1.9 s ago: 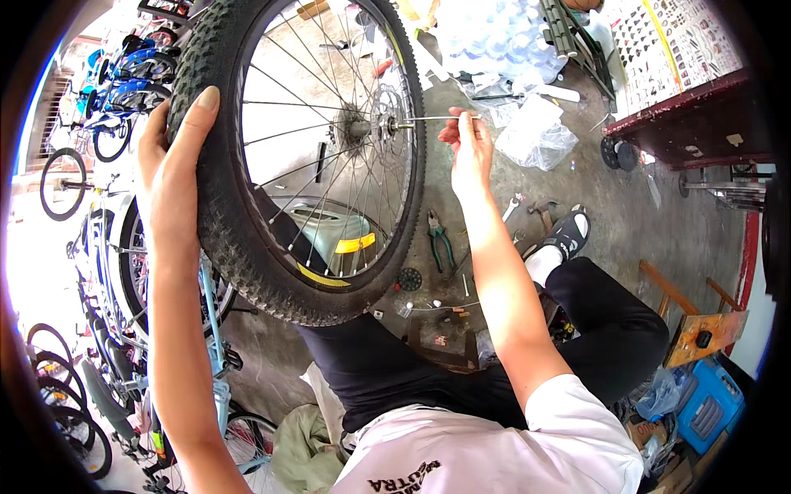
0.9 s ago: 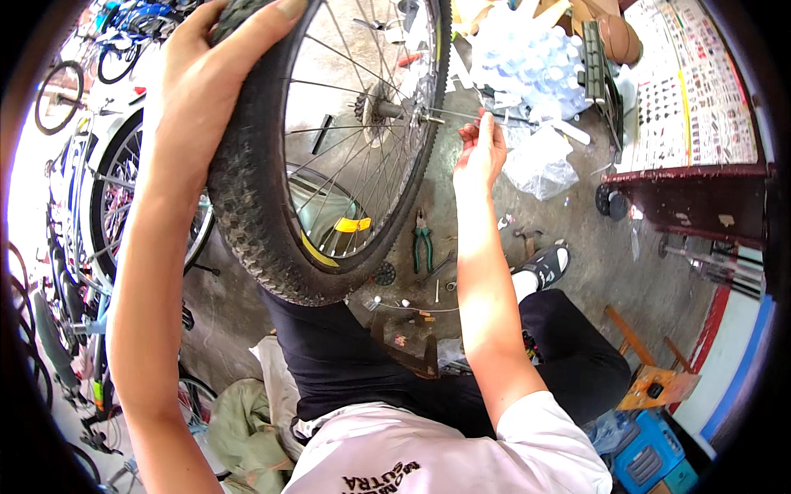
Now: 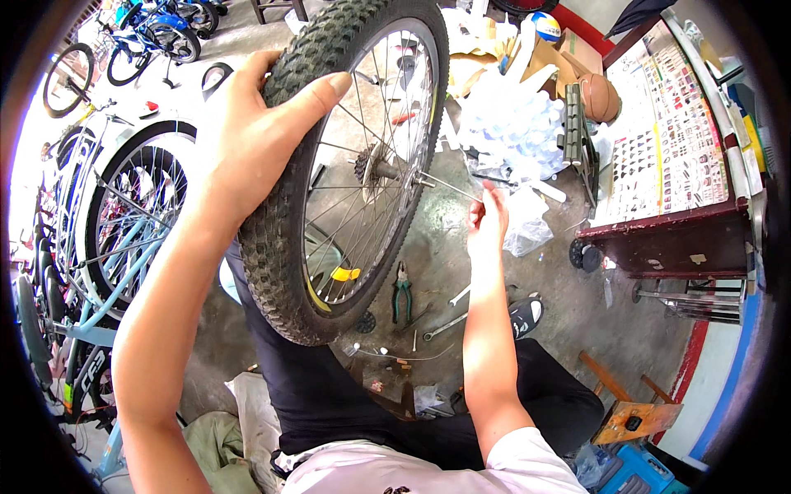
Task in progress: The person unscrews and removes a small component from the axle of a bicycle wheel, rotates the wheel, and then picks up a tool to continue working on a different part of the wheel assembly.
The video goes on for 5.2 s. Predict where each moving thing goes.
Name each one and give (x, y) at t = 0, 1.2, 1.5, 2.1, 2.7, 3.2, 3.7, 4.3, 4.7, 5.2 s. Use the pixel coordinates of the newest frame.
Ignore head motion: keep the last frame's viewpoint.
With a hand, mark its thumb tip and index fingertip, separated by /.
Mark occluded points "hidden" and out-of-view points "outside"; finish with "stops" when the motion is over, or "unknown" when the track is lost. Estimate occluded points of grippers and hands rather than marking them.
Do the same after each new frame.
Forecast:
bicycle wheel with knobby black tire: (349, 167) (348, 178) (346, 180) (348, 181) (342, 184) (342, 186) (344, 186) stops
left hand: (343, 83)/(304, 77) (338, 123)/(298, 101) (327, 123)/(291, 110) (322, 116)/(292, 105) (311, 113)/(287, 110) (316, 112)/(289, 111) (317, 113)/(289, 110) (310, 117)/(283, 111) (315, 120)/(289, 113) (308, 128)/(256, 106)
right hand: (491, 190)/(485, 182) (504, 196)/(487, 196) (500, 192)/(477, 199) (496, 201)/(484, 188) (484, 207)/(477, 195) (490, 195)/(476, 193) (487, 202)/(476, 191) (478, 201)/(465, 209) stops

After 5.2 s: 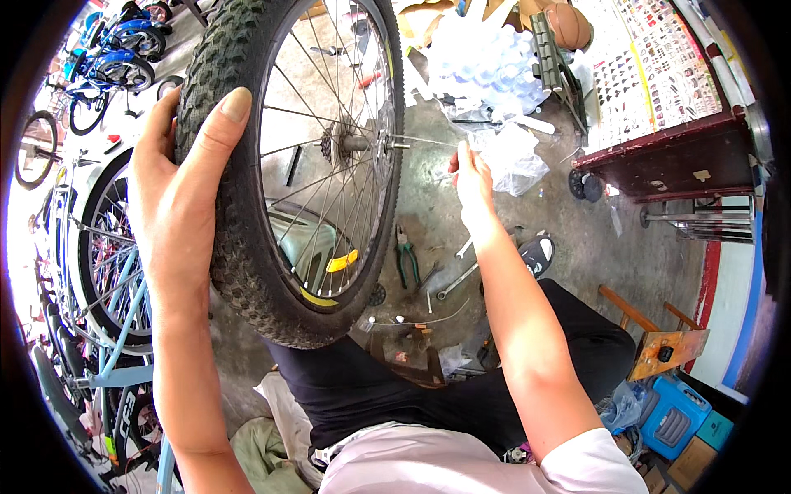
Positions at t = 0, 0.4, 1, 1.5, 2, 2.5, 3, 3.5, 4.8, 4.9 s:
silver L-shaped hex key: (430, 141) (429, 142) (420, 144) (426, 143) (406, 134) (405, 133) (398, 132) stops
left hand: (239, 100)/(198, 99) (241, 96)/(197, 98) (228, 104)/(195, 105) (233, 95)/(192, 96) (229, 91)/(193, 98) (223, 91)/(197, 94) (219, 92)/(179, 98) (218, 101)/(181, 104) (146, 138)/(139, 131) (150, 133)/(143, 130)
right hand: (462, 144)/(451, 163) (463, 142)/(452, 162) (457, 146)/(448, 148) (420, 135)/(420, 133) (403, 136)/(407, 132) (404, 134)/(407, 129) (405, 133)/(405, 126) (402, 134)/(405, 126) (391, 135)/(401, 119) (390, 135)/(402, 120)

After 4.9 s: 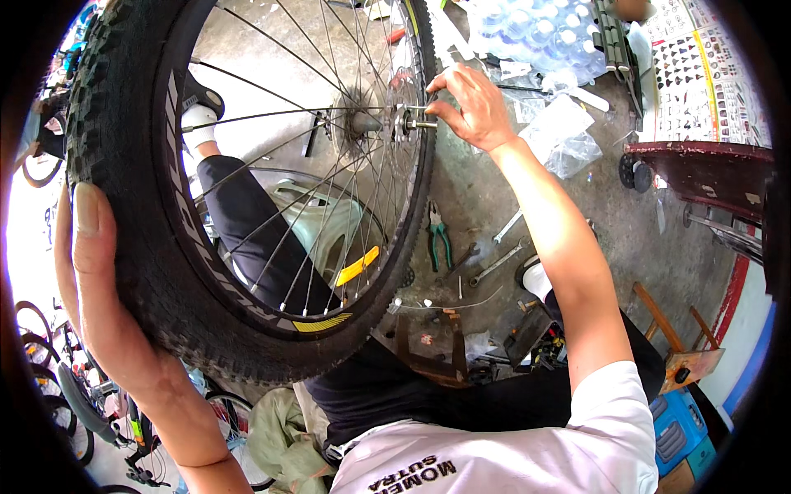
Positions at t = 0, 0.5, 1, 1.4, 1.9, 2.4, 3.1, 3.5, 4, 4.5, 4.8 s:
bicycle wheel with knobby black tire: (284, 152) (279, 169) (279, 171) (284, 170) (283, 175) (252, 254) (251, 263) (234, 262) (219, 274) (339, 173) (356, 126)
silver L-shaped hex key: (426, 106) (427, 105) (428, 106) (428, 105) (429, 104) (410, 114) (355, 138) (360, 131) (421, 113) (448, 111) (445, 113)
left hand: (80, 204)/(89, 175) (85, 251)/(69, 180) (90, 262)/(77, 187) (111, 239)/(96, 176) (106, 242)/(87, 175) (134, 307)/(130, 252) (183, 342)/(170, 320) (183, 327)/(162, 304) (171, 301)/(138, 245) (162, 220)/(125, 142) (140, 220)/(118, 156)
right hand: (423, 110)/(437, 89) (423, 108)/(440, 92) (424, 109)/(441, 95) (425, 109)/(443, 98) (425, 108)/(443, 98) (412, 120)/(420, 99) (357, 144)/(360, 123) (363, 136)/(367, 116) (423, 120)/(427, 99) (448, 116)/(458, 99) (442, 116)/(453, 103)

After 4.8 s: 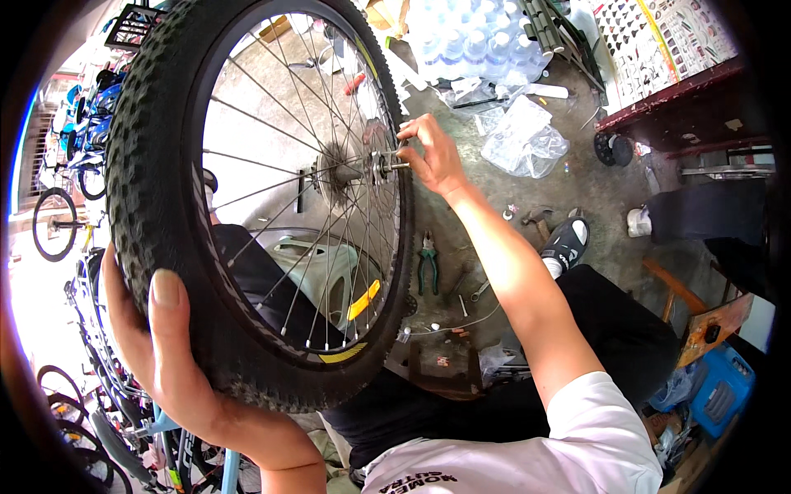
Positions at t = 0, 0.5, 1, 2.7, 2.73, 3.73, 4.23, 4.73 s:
bicycle wheel with knobby black tire: (278, 191) (287, 163) (287, 171) (277, 203) (277, 204) (271, 200) stops
silver L-shaped hex key: (397, 148) (395, 153) (393, 157) (379, 131) (379, 130) (376, 151) (375, 141) (375, 142)
left hand: (158, 263)/(139, 233) (202, 313)/(163, 254) (205, 312)/(156, 257) (121, 284)/(118, 270) (122, 283)/(118, 268) (122, 275)/(117, 262) (202, 315)/(126, 275) (192, 332)/(130, 286)
right hand: (393, 152)/(404, 137) (387, 156)/(404, 141) (391, 154)/(406, 147) (377, 124)/(382, 124) (380, 127)/(385, 125) (384, 155)/(382, 147) stops

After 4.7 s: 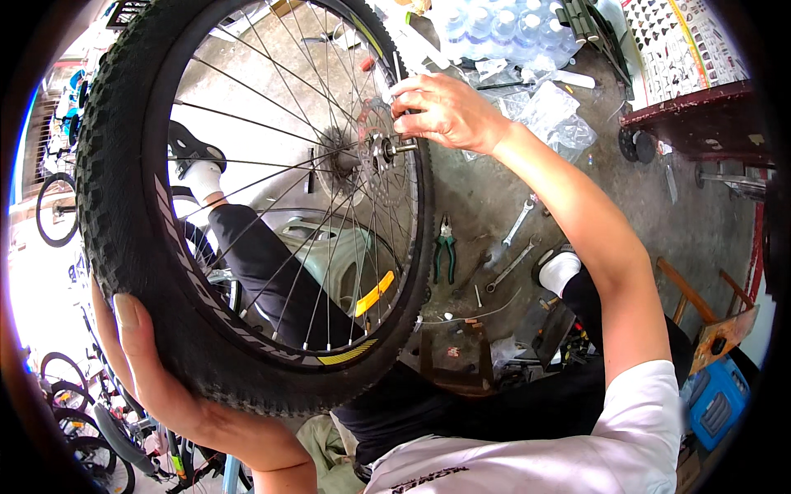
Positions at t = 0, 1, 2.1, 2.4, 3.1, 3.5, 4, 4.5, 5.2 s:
bicycle wheel with knobby black tire: (278, 185) (283, 175) (282, 181) (288, 176) (291, 185) (282, 185) (277, 194) (285, 206) (275, 226)
silver L-shaped hex key: (397, 121) (403, 121) (403, 128) (407, 130) (411, 132) (411, 128) (416, 110) (436, 116) (413, 118)
left hand: (186, 351)/(113, 295) (126, 300)/(98, 281) (119, 299)/(113, 268) (190, 330)/(122, 284) (189, 340)/(122, 296) (187, 343)/(122, 299) (184, 346)/(120, 301) (157, 335)/(105, 292) (121, 270)/(114, 237)
right hand: (404, 137)/(403, 126) (405, 137)/(407, 93) (395, 138)/(412, 110) (399, 135)/(420, 117) (403, 134)/(425, 126) (404, 134)/(420, 118) (403, 78)/(409, 84) (431, 112)/(438, 104) (399, 124)/(417, 119)

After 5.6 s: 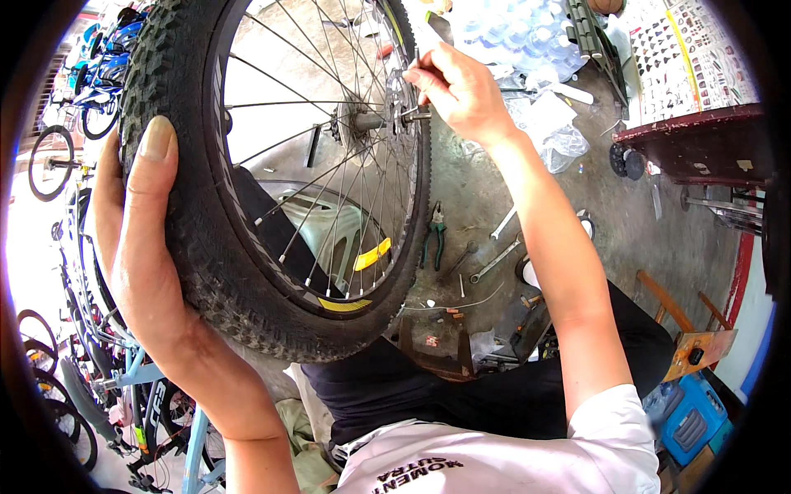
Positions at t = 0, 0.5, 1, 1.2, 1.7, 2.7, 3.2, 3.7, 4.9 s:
bicycle wheel with knobby black tire: (297, 148) (290, 156) (278, 164) (273, 165) (290, 169) (297, 193) (297, 199) (298, 203) (291, 160)
silver L-shaped hex key: (418, 89) (405, 88) (402, 107) (408, 101) (418, 86) hidden hidden hidden hidden
left hand: (154, 125)/(137, 126) (160, 125)/(143, 121) (162, 118)/(150, 109) (176, 114)/(165, 93) (185, 111)/(163, 97) (161, 120)/(170, 120) (160, 129)/(162, 118) (174, 139)/(181, 124) (196, 150)/(175, 136)
right hand: (403, 82)/(418, 72) (399, 99)/(417, 88) (396, 106)/(413, 99) (412, 101)/(424, 96) (416, 88)/(434, 99) (407, 79)/(425, 90) (406, 77)/(423, 88) unknown

